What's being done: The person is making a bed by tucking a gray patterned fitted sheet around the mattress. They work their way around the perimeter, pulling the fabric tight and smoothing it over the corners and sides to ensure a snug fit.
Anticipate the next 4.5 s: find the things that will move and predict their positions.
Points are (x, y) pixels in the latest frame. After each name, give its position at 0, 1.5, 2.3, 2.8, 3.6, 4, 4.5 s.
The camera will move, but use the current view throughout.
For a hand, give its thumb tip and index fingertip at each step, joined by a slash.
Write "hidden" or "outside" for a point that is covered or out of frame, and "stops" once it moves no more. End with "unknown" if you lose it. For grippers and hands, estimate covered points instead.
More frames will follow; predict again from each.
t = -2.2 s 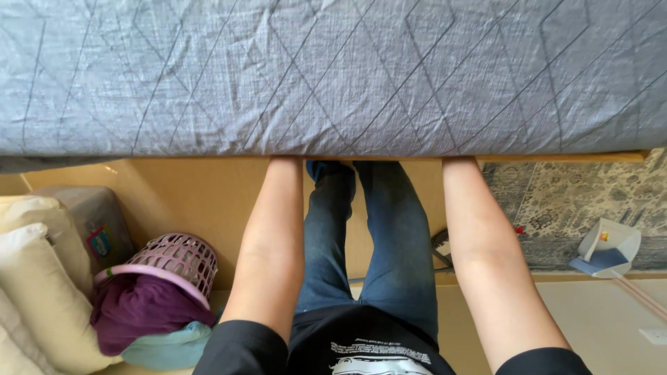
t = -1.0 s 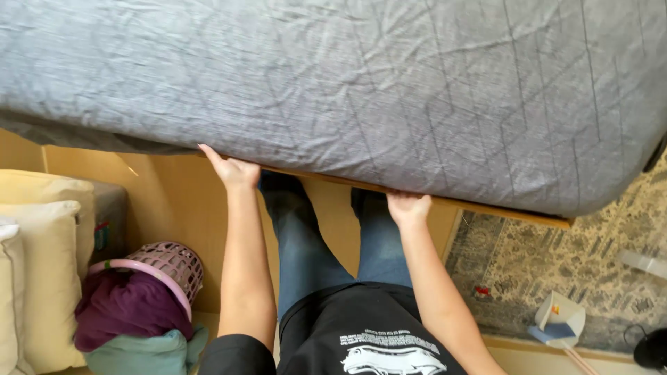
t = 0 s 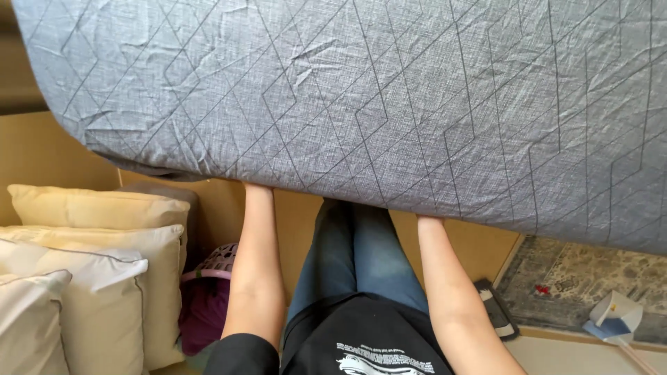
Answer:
gray patterned fitted sheet: (360, 104) (300, 99) (253, 97) (252, 88) (274, 83) (335, 78) (411, 74)
left hand: (225, 162)/(247, 139) (138, 135)/(157, 119) (112, 149)/(114, 144) (120, 146)/(126, 148) (95, 133)/(126, 126) (72, 123)/(125, 113) (132, 174)/(109, 177)
right hand: (462, 192)/(446, 171) (289, 167)/(276, 153) (139, 175)/(145, 173) (101, 151)/(104, 137) (163, 182)/(147, 161) (260, 242)/(249, 211) (340, 237)/(361, 222)

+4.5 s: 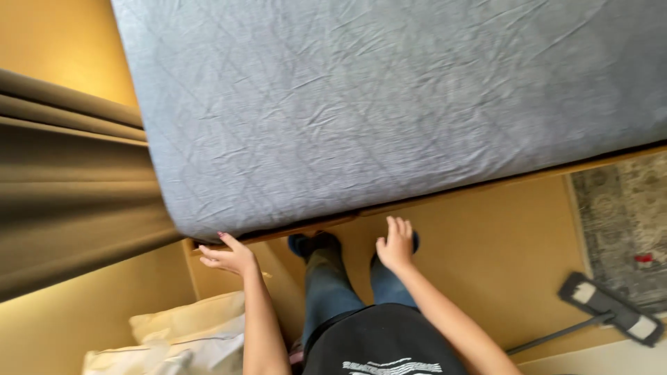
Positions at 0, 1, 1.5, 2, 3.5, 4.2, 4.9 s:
gray patterned fitted sheet: (375, 104) (428, 63) (456, 35) (556, 28) (595, 81) (594, 96) (602, 66)
left hand: (220, 239)/(205, 252) (456, 193)/(400, 151) (443, 194)/(390, 154) (545, 114)/(486, 107) (638, 120)/(622, 139) outside/(651, 112) outside/(662, 109)
right hand: (383, 236)/(392, 216) (495, 156)/(511, 130) (603, 107)/(627, 87) outside outside outside outside/(654, 38)

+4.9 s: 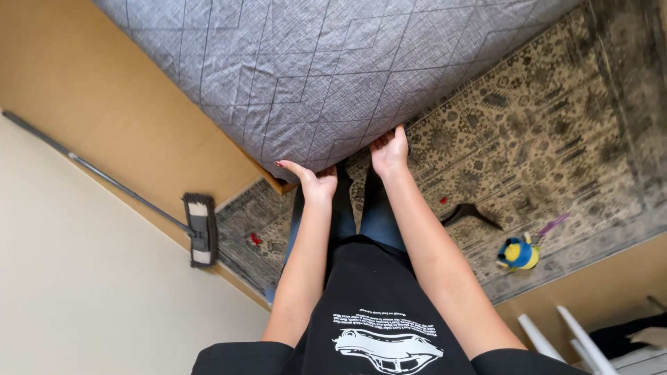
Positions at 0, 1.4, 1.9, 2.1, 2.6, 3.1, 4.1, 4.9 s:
gray patterned fitted sheet: (323, 68) (371, 60) (358, 65) (358, 66) (361, 66) (359, 62) (417, 27) (418, 21)
left hand: (277, 167)/(308, 154) (270, 158)/(296, 144) (270, 151)/(299, 143) (271, 152)/(298, 142) (274, 154)/(270, 155) (323, 165)/(321, 161) (396, 91)/(398, 88) (380, 82)/(382, 83)
right hand: (400, 117)/(382, 118) (393, 112)/(366, 126) (370, 103)/(354, 102) (371, 99)/(357, 99) (374, 97)/(374, 96) (381, 86)/(377, 82) outside/(500, 5) outside

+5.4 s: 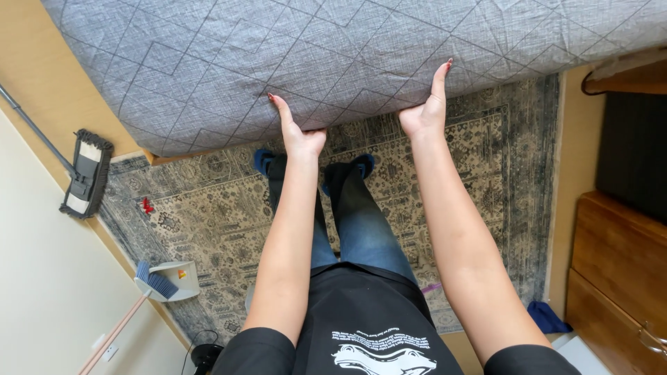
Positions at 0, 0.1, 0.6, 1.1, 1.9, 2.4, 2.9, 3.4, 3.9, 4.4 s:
gray patterned fitted sheet: (313, 63) (310, 63) (290, 46) (283, 18) (395, 19) (399, 27) (410, 23) (410, 9) outside outside
left hand: (272, 100)/(295, 97) (272, 100)/(294, 96) (272, 104)/(293, 99) (322, 95)/(351, 102) (416, 73)/(424, 67) (418, 68)/(420, 59) (461, 55)/(461, 54) (456, 57)/(449, 64) (532, 38)/(528, 52) (645, 7)/(616, 27)
right hand: (449, 65)/(422, 59) (450, 64)/(421, 58) (450, 66)/(428, 65) (501, 61)/(486, 57) (523, 49)/(504, 56) (528, 46)/(512, 57) (633, 11)/(599, 18) (626, 12)/(596, 25) outside/(663, 12) outside

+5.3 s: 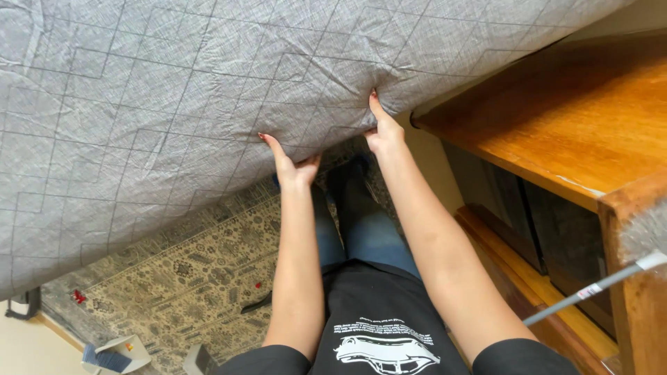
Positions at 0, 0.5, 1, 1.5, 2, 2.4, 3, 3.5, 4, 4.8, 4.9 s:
gray patterned fitted sheet: (214, 109) (210, 102) (202, 92) (210, 89) (210, 85) (200, 60) (261, 0) outside outside outside outside
left hand: (260, 142)/(292, 138) (256, 144)/(277, 143) (279, 137)/(314, 124) (279, 139)/(309, 123) (258, 138)/(289, 123) (304, 141)/(348, 140) (349, 92)/(373, 98) (379, 87)/(399, 105) (495, 23)/(494, 54) (488, 26)/(477, 53) (488, 25)/(477, 54)
right hand: (380, 93)/(376, 97) (463, 57)/(454, 67) (392, 107)/(360, 107) (404, 104)/(369, 102) (481, 63)/(472, 57) (450, 84)/(428, 84) (541, 33)/(506, 40) outside/(552, 14) outside outside outside

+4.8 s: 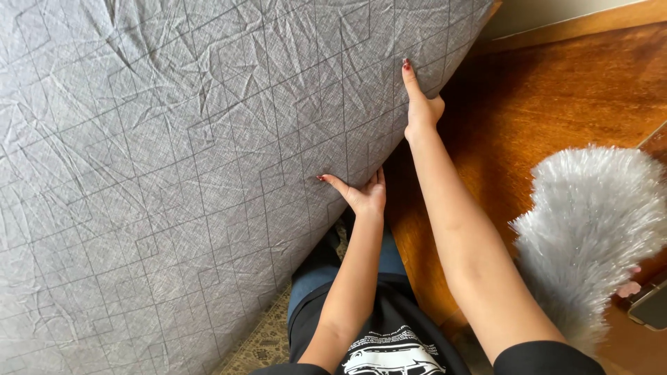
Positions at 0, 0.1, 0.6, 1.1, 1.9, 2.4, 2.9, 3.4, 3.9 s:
gray patterned fitted sheet: (198, 161) (198, 157) (210, 147) (224, 123) (232, 99) (225, 88) (185, 125) (164, 197) (120, 231)
left hand: (323, 180)/(348, 166) (322, 181)/(348, 167) (329, 177)/(356, 164) (360, 126)/(396, 109) (361, 129)/(391, 114) (361, 132)/(389, 118) (386, 211)/(386, 184) (202, 247)/(174, 252) (224, 242)/(162, 251)
right hand: (408, 67)/(414, 74) (405, 66)/(414, 73) (404, 70)/(413, 74) (426, 37)/(434, 48) (446, 17)/(458, 18) outside (319, 74)/(338, 31) (275, 220)/(252, 197) (425, 145)/(452, 163)

